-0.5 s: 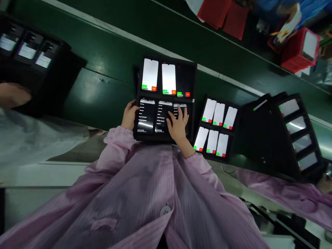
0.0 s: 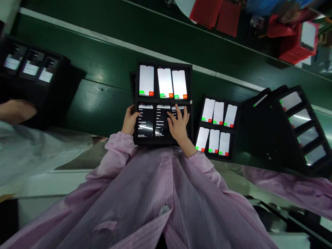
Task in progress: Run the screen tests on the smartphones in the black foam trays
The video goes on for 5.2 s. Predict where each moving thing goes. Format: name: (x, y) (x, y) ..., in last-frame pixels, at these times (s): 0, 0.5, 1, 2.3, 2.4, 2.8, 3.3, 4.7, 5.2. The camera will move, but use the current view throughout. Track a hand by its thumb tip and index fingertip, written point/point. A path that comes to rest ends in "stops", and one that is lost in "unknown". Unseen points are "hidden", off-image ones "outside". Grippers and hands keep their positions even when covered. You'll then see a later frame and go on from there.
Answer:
left hand: (140, 112)/(135, 105) (136, 114)/(135, 106) (136, 118)/(135, 108) (139, 118)/(135, 110) (139, 122)/(135, 112) (139, 132)/(135, 118) (140, 132)/(134, 117) (140, 127)/(135, 112) (137, 126)/(134, 112)
right hand: (168, 118)/(165, 113) (179, 118)/(177, 114) (171, 125)/(167, 121) (179, 124)/(177, 119) (182, 126)/(180, 122) (173, 140)/(173, 143) (156, 141)/(157, 140) (166, 134)/(165, 130) (167, 133)/(165, 130)

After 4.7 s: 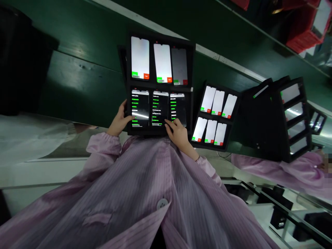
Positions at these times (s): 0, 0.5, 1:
right hand: (164, 124)/(162, 120) (164, 123)/(162, 119) (172, 121)/(170, 117)

